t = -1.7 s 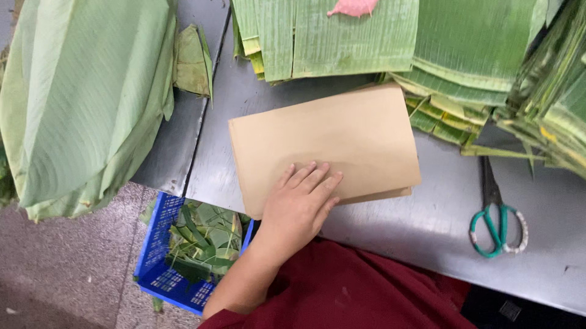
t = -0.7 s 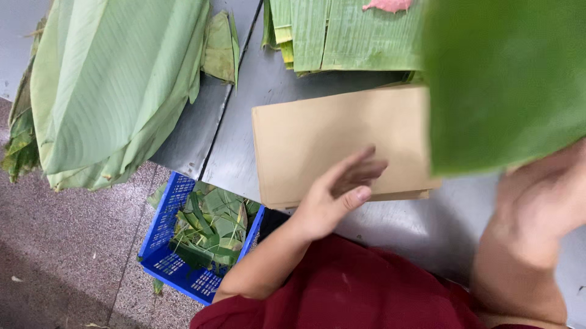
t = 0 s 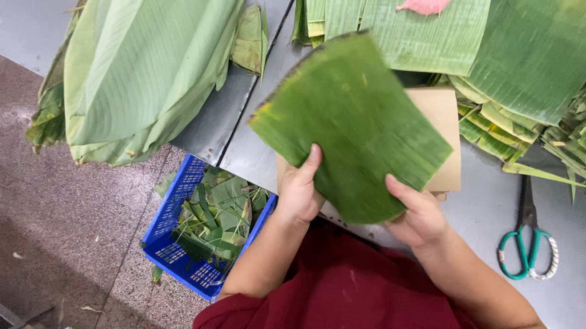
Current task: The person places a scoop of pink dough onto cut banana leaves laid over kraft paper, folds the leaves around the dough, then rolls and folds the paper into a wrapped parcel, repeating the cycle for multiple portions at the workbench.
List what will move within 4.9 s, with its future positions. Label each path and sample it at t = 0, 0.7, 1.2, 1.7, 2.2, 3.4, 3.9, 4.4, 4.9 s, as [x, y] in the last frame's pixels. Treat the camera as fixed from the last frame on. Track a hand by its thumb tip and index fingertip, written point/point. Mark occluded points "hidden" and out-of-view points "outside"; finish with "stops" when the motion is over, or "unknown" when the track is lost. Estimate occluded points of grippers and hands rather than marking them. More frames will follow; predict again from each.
kraft paper sheet: [430, 119] [430, 119] [430, 119] [430, 119] [430, 119] [430, 119] [430, 119] [440, 126] [362, 172]
dark green banana leaf piece: [353, 128] [391, 153] [383, 156] [380, 152] [376, 154] [384, 199] [379, 188] [431, 158] [429, 137]
narrow banana leaf strip: hidden [264, 147] [273, 149] [270, 146] [276, 146] [251, 138] [257, 137] [252, 131] [257, 161]
pale rectangular banana leaf: [412, 32] [412, 32] [412, 32] [412, 32] [424, 32] [358, 135] [364, 125] [346, 154] [377, 134]
pink dough scoop: [425, 5] [425, 5] [425, 5] [425, 5] [425, 5] [358, 136] [366, 127] [346, 151] hidden
left hand: [316, 149]/[319, 130] [292, 173]/[293, 136] [301, 177]/[320, 155] [319, 201]/[331, 158] [320, 201]/[328, 167] [304, 176]/[321, 152] [311, 182]/[327, 161] [307, 180]/[318, 151] [340, 152]/[328, 124]
right hand: [394, 177]/[372, 161] [427, 201]/[419, 218] [541, 171]/[537, 183] [334, 207]/[315, 176] [370, 55]/[362, 38] [408, 216]/[394, 186] [424, 192]/[410, 182] [405, 210]/[384, 192] [395, 180]/[391, 158]

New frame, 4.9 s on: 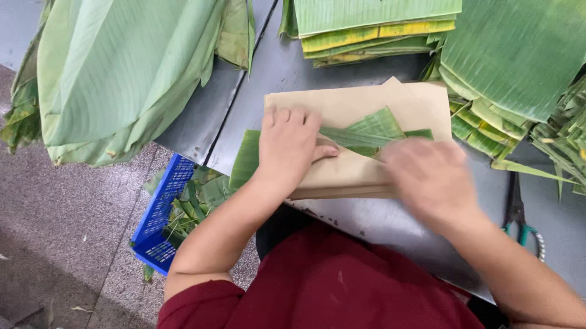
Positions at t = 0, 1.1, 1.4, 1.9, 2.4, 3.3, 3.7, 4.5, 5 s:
kraft paper sheet: [353, 169] [353, 167] [350, 151] [355, 144] [336, 134] [359, 185] [393, 189] [527, 196] hidden
narrow banana leaf strip: [245, 160] [239, 172] [244, 155] hidden hidden hidden hidden hidden hidden
left hand: [330, 149]/[317, 121] [300, 173]/[301, 163] [299, 162]/[301, 148] [298, 168]/[297, 162] [282, 148]/[282, 138] [299, 162]/[305, 160] [360, 199]/[337, 161] [370, 201]/[375, 168] [330, 173]/[336, 158]
right hand: [386, 177]/[381, 155] [402, 172]/[404, 153] [403, 155]/[401, 138] [379, 149]/[390, 115] [378, 143]/[376, 117] [401, 161]/[411, 133] [424, 177]/[435, 127] [543, 204]/[561, 179] unknown

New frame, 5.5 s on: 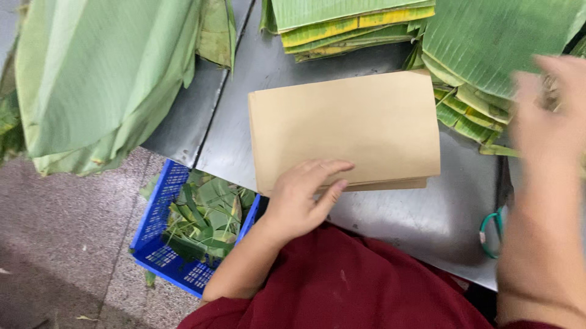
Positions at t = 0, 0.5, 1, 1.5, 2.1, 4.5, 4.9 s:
kraft paper sheet: [344, 131] [344, 131] [344, 131] [344, 131] [344, 131] [344, 131] [363, 86]
banana leaf piece with yellow spot: [494, 46] [521, 42] [246, 121] [310, 152] [291, 140] [238, 136] [239, 136]
dark green banana leaf strip: hidden hidden hidden [328, 119] [304, 103] [322, 88] [314, 94]
long ribbed banana leaf piece: hidden hidden [520, 31] [517, 19] [511, 17] [361, 125] [367, 141]
left hand: [341, 184]/[346, 167] [331, 181]/[331, 155] [281, 157]/[273, 138] [286, 180]/[299, 146] [282, 195]/[285, 155] [337, 160]/[348, 134] [327, 173]/[342, 148]

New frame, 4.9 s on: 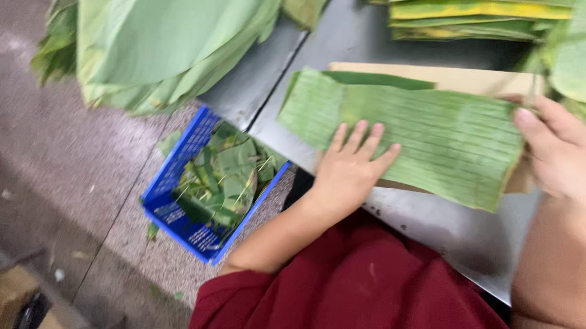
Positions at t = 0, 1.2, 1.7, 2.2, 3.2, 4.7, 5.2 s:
kraft paper sheet: [449, 82] [476, 75] [476, 75] [476, 75] [476, 75] [401, 168] [380, 175]
banana leaf piece with yellow spot: [311, 108] [299, 117] [299, 121] [296, 119] [298, 120] [285, 143] [304, 142]
dark green banana leaf strip: [380, 80] [351, 82] [352, 83] [352, 84] [352, 84] hidden hidden
long ribbed banana leaf piece: [430, 142] [419, 129] [431, 130] [427, 129] [427, 129] hidden [463, 130]
pale rectangular banana leaf: outside outside outside outside outside [446, 138] [438, 155]
left hand: [372, 166]/[395, 144] [364, 170]/[380, 145] [366, 176]/[382, 148] [365, 174]/[381, 146] [366, 177]/[382, 148] [376, 149]/[372, 130] [328, 170]/[339, 158]

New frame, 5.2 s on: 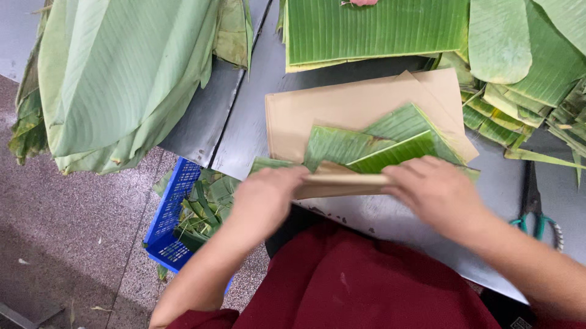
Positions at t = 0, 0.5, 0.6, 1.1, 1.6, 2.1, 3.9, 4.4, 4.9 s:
kraft paper sheet: [346, 183] [352, 165] [349, 154] [360, 116] [360, 143] [360, 131] hidden hidden hidden
banana leaf piece with yellow spot: [270, 165] [245, 161] [245, 155] [246, 124] [247, 157] [243, 148] hidden hidden hidden
pale rectangular banana leaf: [396, 154] [413, 139] hidden hidden hidden hidden hidden hidden hidden
left hand: [298, 187]/[307, 173] [301, 170]/[299, 160] [304, 160]/[300, 150] [309, 137]/[307, 123] [305, 166]/[305, 150] [302, 138]/[301, 121] [339, 184]/[340, 150] [310, 196]/[316, 163] [316, 192]/[322, 163]
right hand: [388, 191]/[389, 174] [393, 168]/[394, 150] [392, 156]/[395, 143] [396, 127]/[406, 96] [396, 151]/[399, 125] [394, 138]/[400, 102] unknown

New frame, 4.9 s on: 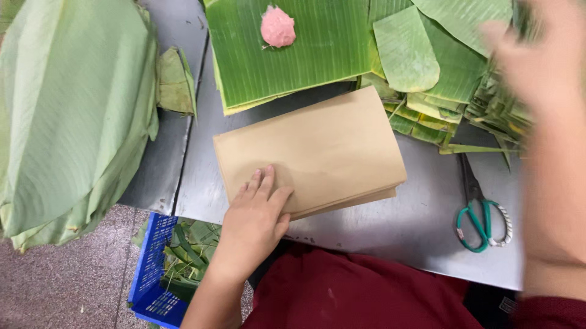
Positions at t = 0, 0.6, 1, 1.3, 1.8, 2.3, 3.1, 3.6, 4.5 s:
short banana leaf piece: [462, 20] [447, 27] [194, 145] [253, 164] [255, 165] [211, 174] [221, 163] [220, 170] [221, 170]
long light green banana leaf piece: hidden hidden [472, 40] [444, 30] [444, 69] [319, 144] [314, 155] [312, 156] [320, 160]
kraft paper sheet: [309, 154] [309, 154] [309, 154] [309, 154] [309, 154] [309, 154] [332, 109] [337, 105] [337, 105]
left hand: [286, 216]/[286, 187] [293, 202]/[278, 169] [210, 185]/[176, 172] [254, 205]/[263, 181] [264, 216]/[266, 183] [266, 217]/[267, 193] [277, 219]/[266, 208] [278, 210]/[293, 182] [286, 206]/[298, 180]
right hand: [471, 42]/outside [441, 44]/[444, 44] [376, 106]/[384, 89] [413, 70]/[423, 56] [454, 119]/[456, 99] [398, 168]/[404, 125] [382, 187]/[361, 168] [366, 172]/[358, 147] unknown

